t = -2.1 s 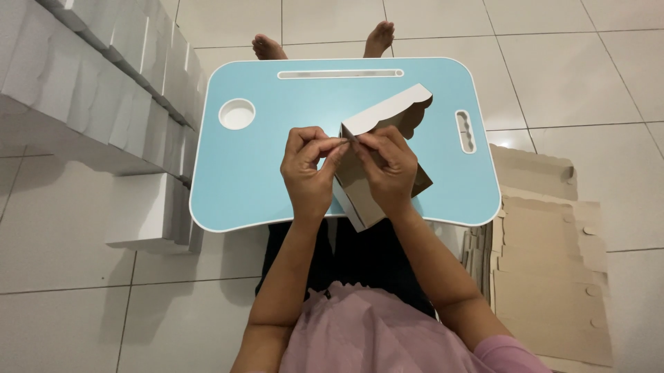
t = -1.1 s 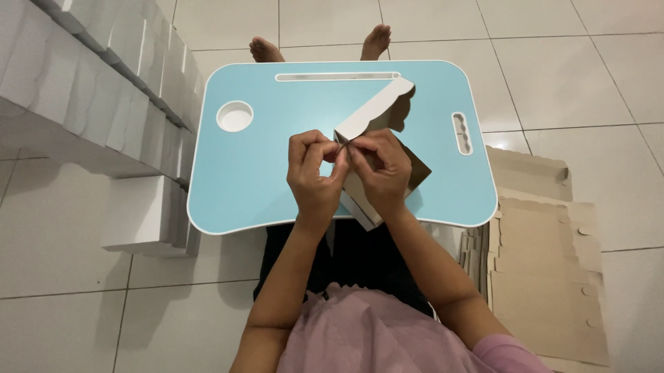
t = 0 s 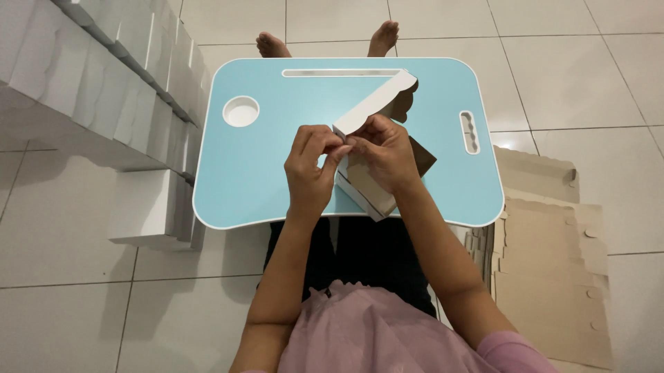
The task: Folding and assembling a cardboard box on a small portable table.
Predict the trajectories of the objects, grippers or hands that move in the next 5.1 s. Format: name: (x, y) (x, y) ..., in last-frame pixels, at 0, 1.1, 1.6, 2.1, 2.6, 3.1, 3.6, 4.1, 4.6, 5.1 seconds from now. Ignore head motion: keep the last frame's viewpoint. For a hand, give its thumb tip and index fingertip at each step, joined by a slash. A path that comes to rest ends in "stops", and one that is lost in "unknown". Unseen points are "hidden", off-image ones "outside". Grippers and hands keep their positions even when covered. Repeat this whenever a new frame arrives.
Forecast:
white cardboard box with scalloped lid: (384, 148) (361, 148) (361, 154) (364, 151) (343, 149) (130, 232) (133, 216) (115, 207) (115, 207) hidden
left hand: (349, 141)/(342, 140) (309, 126)/(318, 113) (301, 152)/(317, 129) (335, 157)/(328, 127) (319, 158)/(298, 135) (143, 254)/(115, 262) (143, 231)/(130, 248) (264, 168)/(239, 141) (352, 145)/(342, 119) (459, 141)/(457, 110)
right hand: (348, 140)/(352, 136) (410, 120)/(404, 123) (409, 133)/(394, 127) (395, 159)/(393, 133) (388, 153)/(387, 132) (191, 178)/(173, 167) (209, 202)/(205, 182) (278, 152)/(275, 131) (446, 145)/(457, 130) (486, 222)/(514, 215)

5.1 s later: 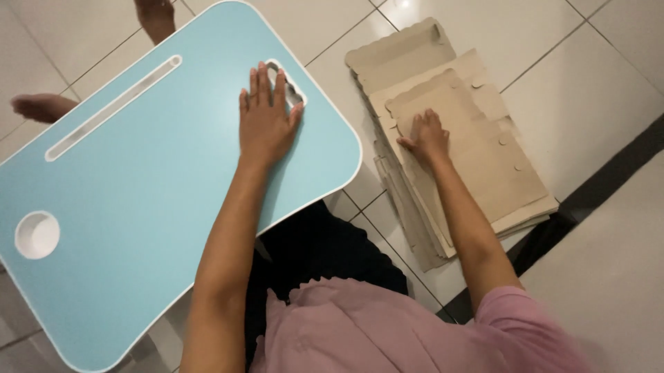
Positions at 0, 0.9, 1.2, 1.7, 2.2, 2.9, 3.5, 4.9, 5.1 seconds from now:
brown and white die-cut box blank: (464, 150) (465, 154) (467, 156) (466, 157) (467, 160) (467, 159) (470, 161) hidden (588, 153)
left hand: (300, 103)/(278, 71) (300, 108)/(283, 79) (300, 110)/(284, 81) (301, 109)/(285, 79) (303, 109)/(287, 80) (303, 108)/(285, 79) (302, 109)/(286, 79) (409, 171)/(426, 126) (455, 176)/(455, 127)
right hand: (399, 141)/(419, 117) (398, 102)/(408, 91) (409, 99)/(410, 105) (423, 104)/(427, 100) (425, 110)/(420, 107) (405, 139)/(416, 122) (440, 128)/(441, 132) unknown

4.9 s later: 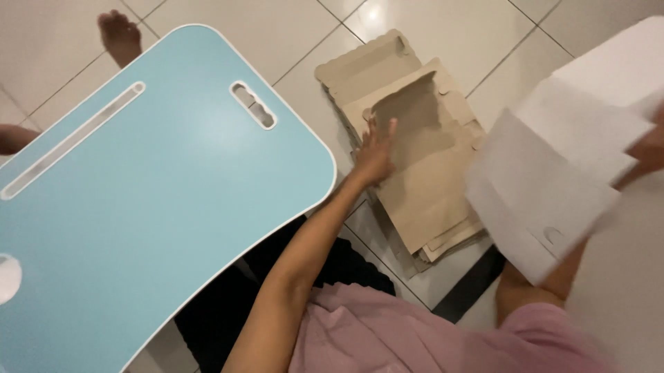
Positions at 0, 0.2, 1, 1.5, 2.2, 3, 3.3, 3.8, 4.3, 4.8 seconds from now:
brown and white die-cut box blank: hidden (535, 129) (148, 214) (144, 208) (138, 201) (133, 232) (129, 211) (137, 197) (135, 199) (149, 197)
left hand: (382, 165)/(392, 119) (417, 164)/(413, 117) (45, 263)/outside (189, 297)/(179, 282) (227, 267)/(177, 244) (150, 315)/(109, 306) (96, 265)/(52, 261) (168, 219)/(146, 195) (168, 222)/(145, 198) (137, 195)/(110, 174)

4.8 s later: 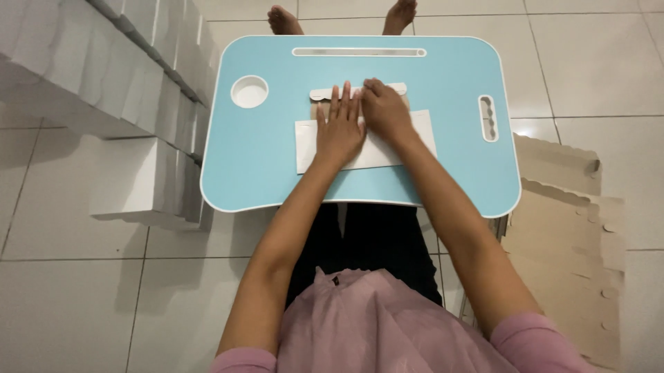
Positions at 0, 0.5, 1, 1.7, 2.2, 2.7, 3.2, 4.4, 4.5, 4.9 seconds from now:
brown and white die-cut box blank: (363, 126) (356, 124) (360, 124) (362, 125) (363, 124) (360, 89) (372, 121) stops
left hand: (361, 119)/(358, 92) (339, 110)/(332, 87) (329, 113)/(320, 87) (360, 141)/(354, 114) (346, 158)/(331, 119) (328, 100)/(321, 101) (368, 180)/(364, 153) (328, 188)/(332, 198) (342, 191)/(347, 194) (381, 216)/(395, 181)
right hand: (363, 96)/(362, 91) (360, 100)/(369, 83) (337, 115)/(339, 94) (362, 120)/(360, 99) (391, 148)/(397, 112) (409, 100)/(409, 99) (369, 191)/(372, 161) (432, 189)/(433, 168) (415, 197)/(414, 174) (399, 208)/(388, 197)

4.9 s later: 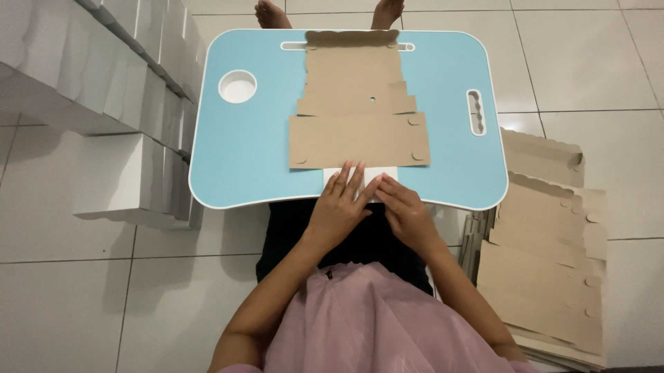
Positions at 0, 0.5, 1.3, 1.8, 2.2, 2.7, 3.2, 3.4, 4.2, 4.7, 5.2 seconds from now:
brown and white die-cut box blank: (357, 118) (362, 116) (350, 123) (352, 123) (358, 136) (363, 151) (362, 152) (361, 154) (363, 152) (364, 150) (364, 146)
left hand: (368, 210)/(380, 174) (368, 193)/(373, 171) (274, 155)/(264, 134) (353, 129)/(343, 107) (358, 142)/(359, 119) (362, 166)/(362, 136) (363, 163)/(362, 135) (324, 126)/(319, 101) (372, 88)/(365, 63) (340, 71)/(317, 60) (371, 83)/(349, 61)
right hand: (385, 201)/(373, 190) (421, 124)/(424, 108) (359, 130)/(373, 107) (354, 131)/(369, 108) (404, 88)/(403, 84) (398, 62)/(401, 69) (361, 83)/(376, 64) (356, 87)/(375, 63) (367, 88)/(374, 60) (355, 83)/(376, 59) (362, 78)/(374, 54)

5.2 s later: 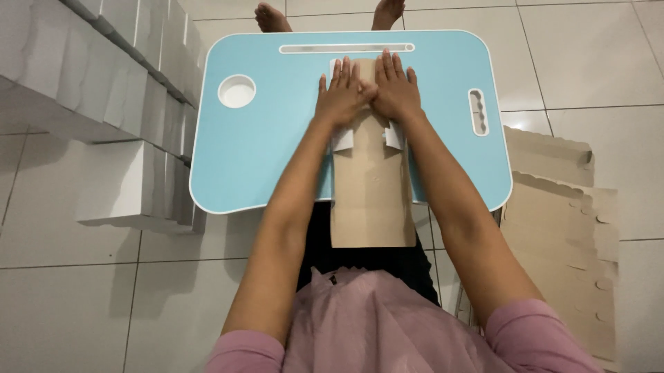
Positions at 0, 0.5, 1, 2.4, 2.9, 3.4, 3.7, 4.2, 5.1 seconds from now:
brown and white die-cut box blank: (369, 151) (363, 160) (359, 134) (351, 146) (343, 132) (343, 130) (345, 128) (348, 130) (374, 125)
left hand: (377, 88)/(355, 64) (340, 187)/(333, 155) (315, 159)/(308, 129) (313, 170)/(312, 161) (369, 196)/(368, 185) (362, 187)/(360, 171) (366, 186)/(364, 171) (371, 188)/(386, 171) (354, 182)/(347, 153)
right hand: (367, 83)/(381, 57) (380, 191)/(388, 158) (410, 153)/(404, 125) (389, 177)/(403, 191) (384, 185)/(378, 175) (381, 179)/(382, 168) (381, 178)/(389, 159) (390, 168)/(383, 166) (380, 190)/(380, 181)

